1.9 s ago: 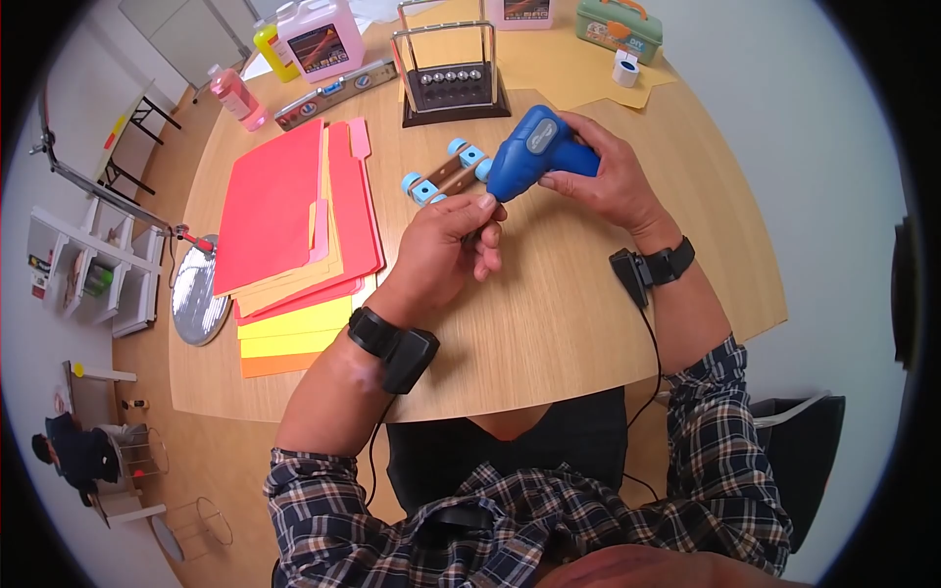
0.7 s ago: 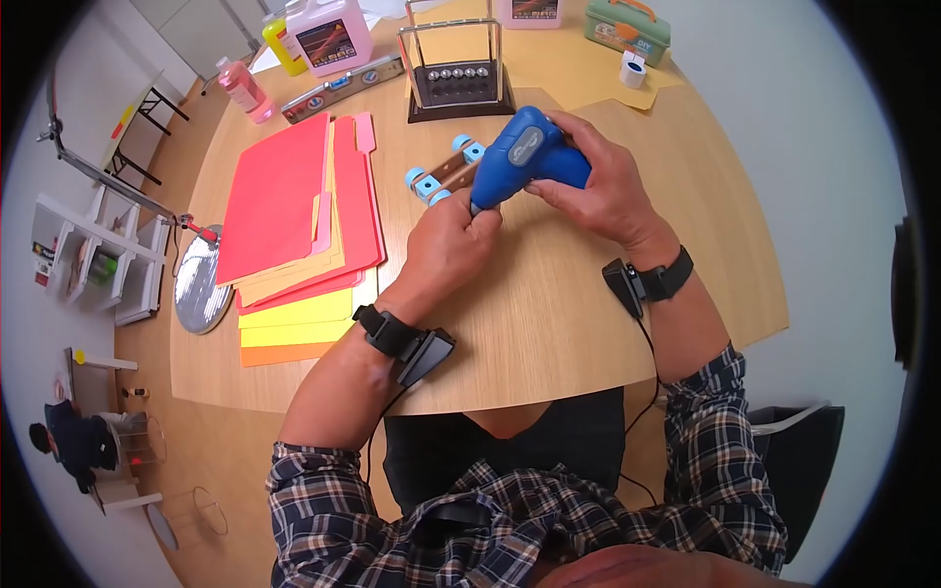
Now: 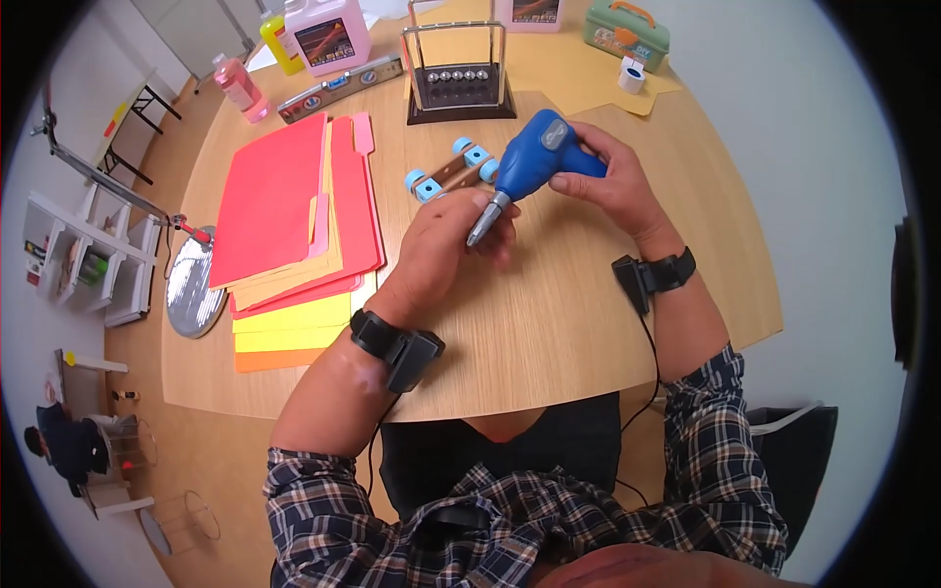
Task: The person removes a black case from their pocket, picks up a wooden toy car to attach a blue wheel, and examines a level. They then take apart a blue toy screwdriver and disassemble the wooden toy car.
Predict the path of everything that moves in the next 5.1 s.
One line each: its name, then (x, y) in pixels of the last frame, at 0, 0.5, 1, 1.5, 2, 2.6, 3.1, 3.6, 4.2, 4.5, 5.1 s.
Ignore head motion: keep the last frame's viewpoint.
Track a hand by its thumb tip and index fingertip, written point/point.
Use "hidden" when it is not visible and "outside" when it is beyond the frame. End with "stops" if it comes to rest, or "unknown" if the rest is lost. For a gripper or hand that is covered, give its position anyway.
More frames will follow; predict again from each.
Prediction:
blue toy screwdriver body: (544, 154) (496, 210) (511, 230) (521, 235) (524, 236) (519, 248) (509, 253) (514, 258) stops
gray screwdriver bit: (487, 219) (500, 126) (563, 156) (564, 158) (566, 152) (571, 148) (569, 160) (574, 171) (580, 166) stops
left hand: (486, 198)/(511, 203) (505, 221)/(477, 160) (532, 238)/(507, 188) (546, 239)/(518, 203) (534, 220)/(528, 199) (501, 205)/(537, 214) (493, 205)/(530, 205) (500, 208)/(544, 218) (512, 215)/(543, 225) stops
right hand: (552, 180)/(552, 132) (518, 202)/(507, 244) (539, 164)/(534, 196) (530, 154)/(547, 202) (535, 148)/(549, 193) (542, 146)/(551, 197) (572, 139)/(573, 197) (588, 129)/(576, 193) (571, 142)/(589, 196) (563, 146)/(578, 203) (569, 149)/(584, 200)

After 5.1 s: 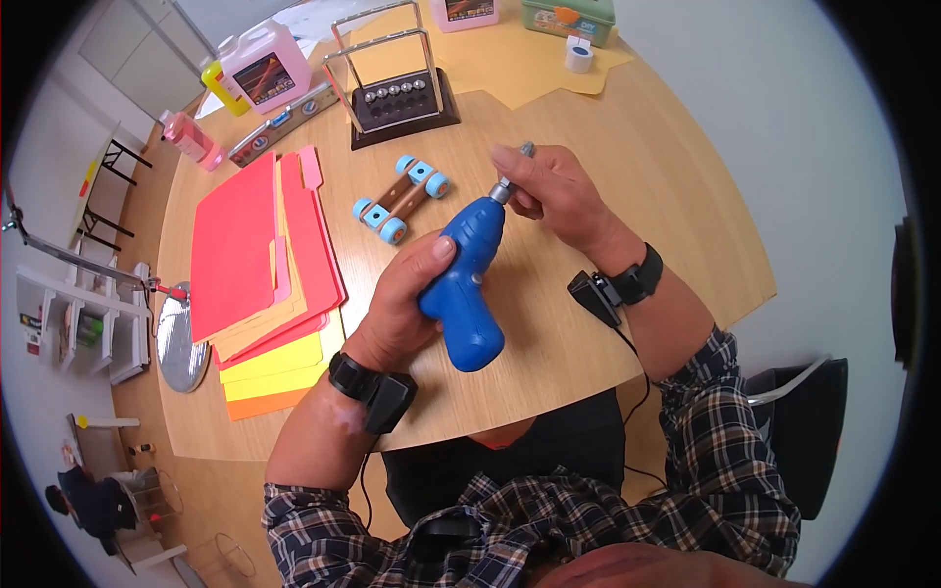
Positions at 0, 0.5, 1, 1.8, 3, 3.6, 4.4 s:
blue toy screwdriver body: (462, 278) (433, 283) (445, 287) (459, 268) (468, 255) (484, 258) (475, 251)
gray screwdriver bit: (515, 171) (526, 171) (518, 168) (511, 163) (536, 153) (535, 165) (535, 156)
left hand: (442, 234)/(485, 236) (424, 226)/(504, 274) (428, 229)/(474, 241) (475, 269)/(456, 224) (445, 260)/(477, 237) (490, 292)/(476, 246) (485, 291)/(457, 226)
right hand: (496, 154)/(525, 204) (487, 179)/(509, 218) (475, 173)/(496, 217) (469, 170)/(496, 213) (490, 155)/(513, 197) (527, 132)/(520, 199) (488, 167)/(519, 207)

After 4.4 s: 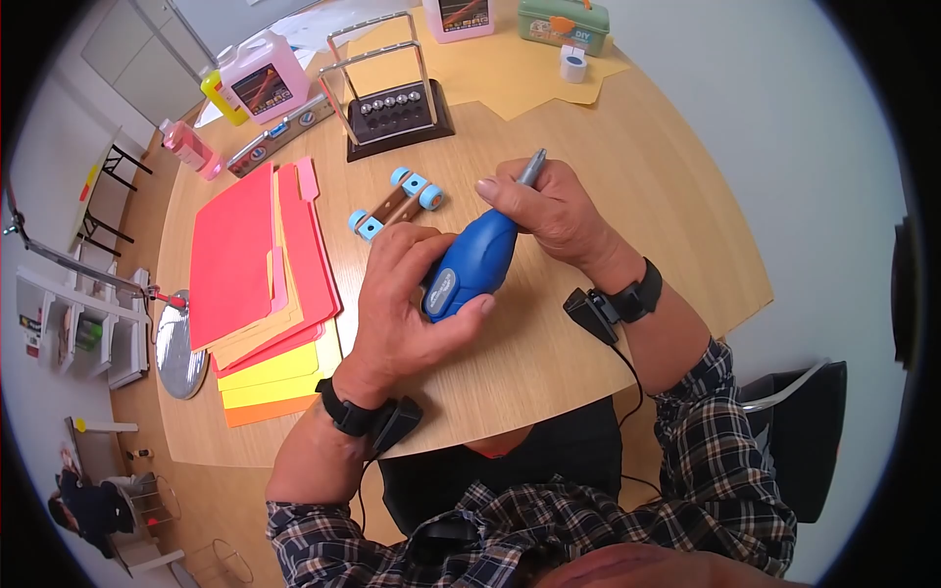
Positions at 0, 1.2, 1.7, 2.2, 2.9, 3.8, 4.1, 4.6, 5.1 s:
blue toy screwdriver body: (470, 266) (457, 276) (457, 272) (451, 274) (451, 258) (453, 271) (453, 267) (452, 267) (434, 259)
gray screwdriver bit: (529, 172) (525, 166) (519, 173) (524, 169) (526, 168) (519, 163) (505, 178) (519, 163) (489, 157)
left hand: (480, 306)/(452, 242) (408, 238)/(466, 234) (409, 239)/(459, 232) (409, 238)/(453, 226) (478, 295)/(436, 225) (408, 236)/(462, 233) (413, 237)/(456, 229) (421, 241)/(452, 228) (384, 219)/(437, 210)
right hand: (482, 183)/(514, 222) (488, 159)/(507, 211) (498, 156)/(512, 206) (486, 164)/(510, 208) (479, 161)/(508, 210) (484, 162)/(506, 206) (506, 142)/(515, 197) (487, 165)/(505, 204) (486, 179)/(484, 195)

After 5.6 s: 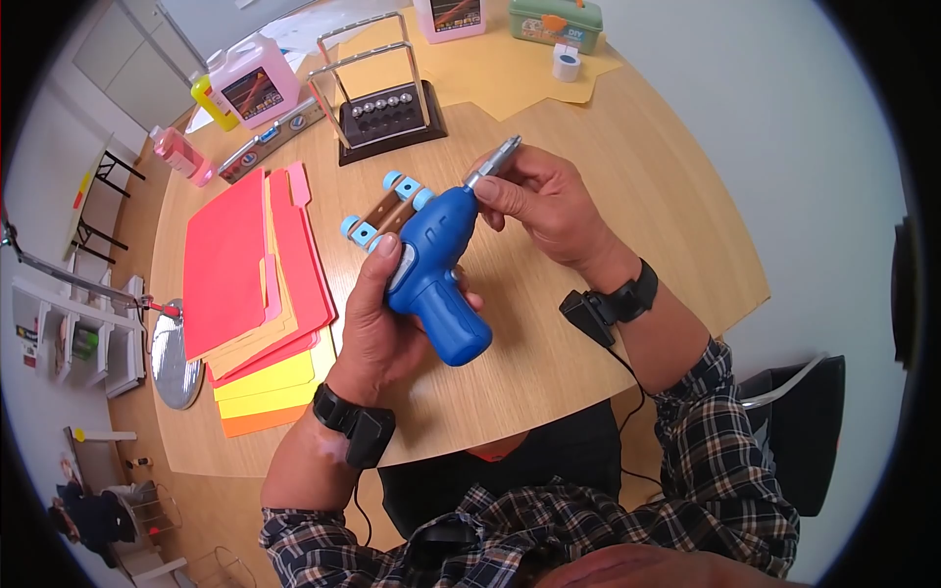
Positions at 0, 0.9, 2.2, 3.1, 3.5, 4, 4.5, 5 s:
blue toy screwdriver body: (432, 270) (433, 258) (428, 289) (435, 291) (435, 295) (435, 292) (435, 293) (444, 308)
gray screwdriver bit: (494, 162) (513, 170) (521, 173) (505, 199) (502, 204) (498, 202) (496, 205) (471, 212)
left hand: (378, 233)/(440, 231) (458, 285)/(421, 228) (364, 243)/(444, 248) (404, 232)/(455, 243) (406, 231)/(459, 252) (404, 231)/(458, 248) (404, 232)/(458, 250) (449, 263)/(437, 244)
right hand: (481, 185)/(470, 187) (478, 181)/(487, 198) (519, 163)/(506, 176) (501, 199)/(479, 207) (499, 206)/(476, 212) (500, 188)/(479, 203) (499, 192)/(481, 206) (468, 194)/(464, 224)

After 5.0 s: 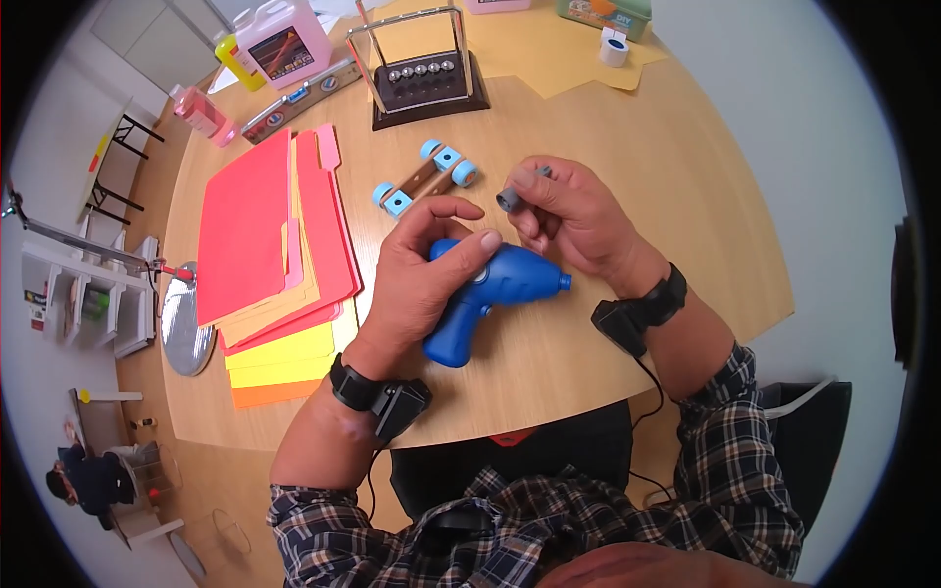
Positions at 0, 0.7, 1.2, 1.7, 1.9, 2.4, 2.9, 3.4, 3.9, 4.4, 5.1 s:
blue toy screwdriver body: (485, 287) (487, 287) (487, 286) (478, 278) (462, 258) (442, 236) (454, 233) (461, 231) (458, 237) (466, 230) (466, 237)
gray screwdriver bit: (522, 188) (501, 214) (501, 213) (500, 205) (524, 175) (539, 176) (538, 169) (546, 159) (543, 161) (539, 161) (544, 145)
left hand: (495, 240)/(482, 218) (494, 245)/(489, 225) (495, 245)/(487, 225) (487, 239)/(478, 216) (449, 203)/(456, 195) (409, 180)/(439, 198) (414, 182)/(439, 200) (449, 202)/(453, 200) (468, 221)/(450, 202) (484, 244)/(444, 193) (435, 197)/(466, 199)
right hand: (521, 168)/(513, 200) (490, 193)/(493, 234) (492, 192)/(502, 236) (488, 211)/(486, 217) (513, 185)/(502, 185) (532, 183)/(512, 171) (526, 183)/(514, 166) (534, 168)/(522, 161) (535, 167)/(521, 165) (530, 161)/(520, 168) (546, 152)/(522, 145)

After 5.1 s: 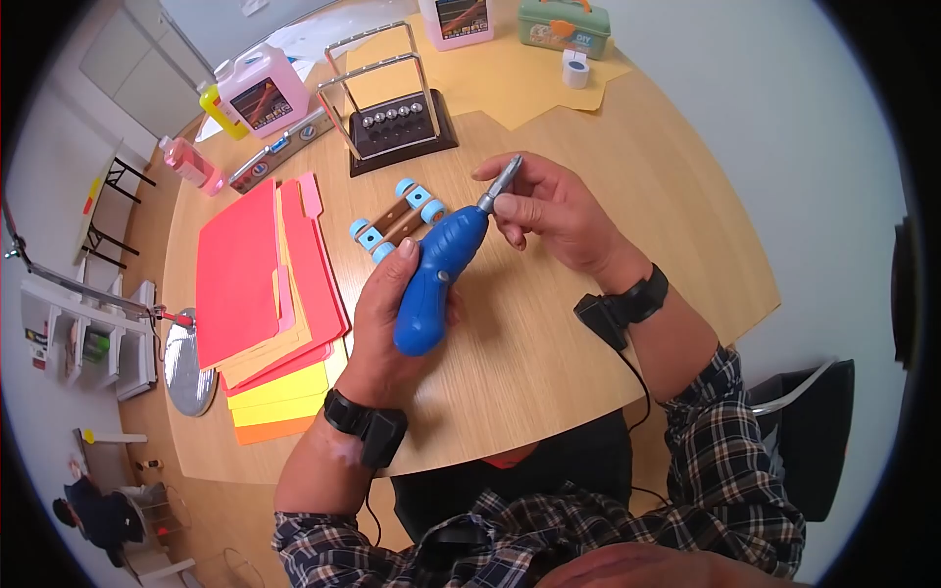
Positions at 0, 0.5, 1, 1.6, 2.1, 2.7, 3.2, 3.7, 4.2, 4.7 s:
left hand: (404, 241)/(436, 239) (397, 239)/(442, 249) (391, 236)/(437, 248) (397, 237)/(441, 250) (412, 254)/(424, 251) (408, 253)/(418, 241) (403, 243)/(426, 240) (406, 243)/(429, 243) (411, 245)/(451, 252) (410, 243)/(441, 247)
right hand: (500, 189)/(481, 183) (498, 211)/(485, 193) (508, 192)/(489, 188) (499, 209)/(484, 204) (490, 212)/(477, 207) (492, 214)/(478, 205) (518, 171)/(491, 182) (500, 183)/(479, 197) (493, 196)/(479, 204) (490, 195)/(479, 204)

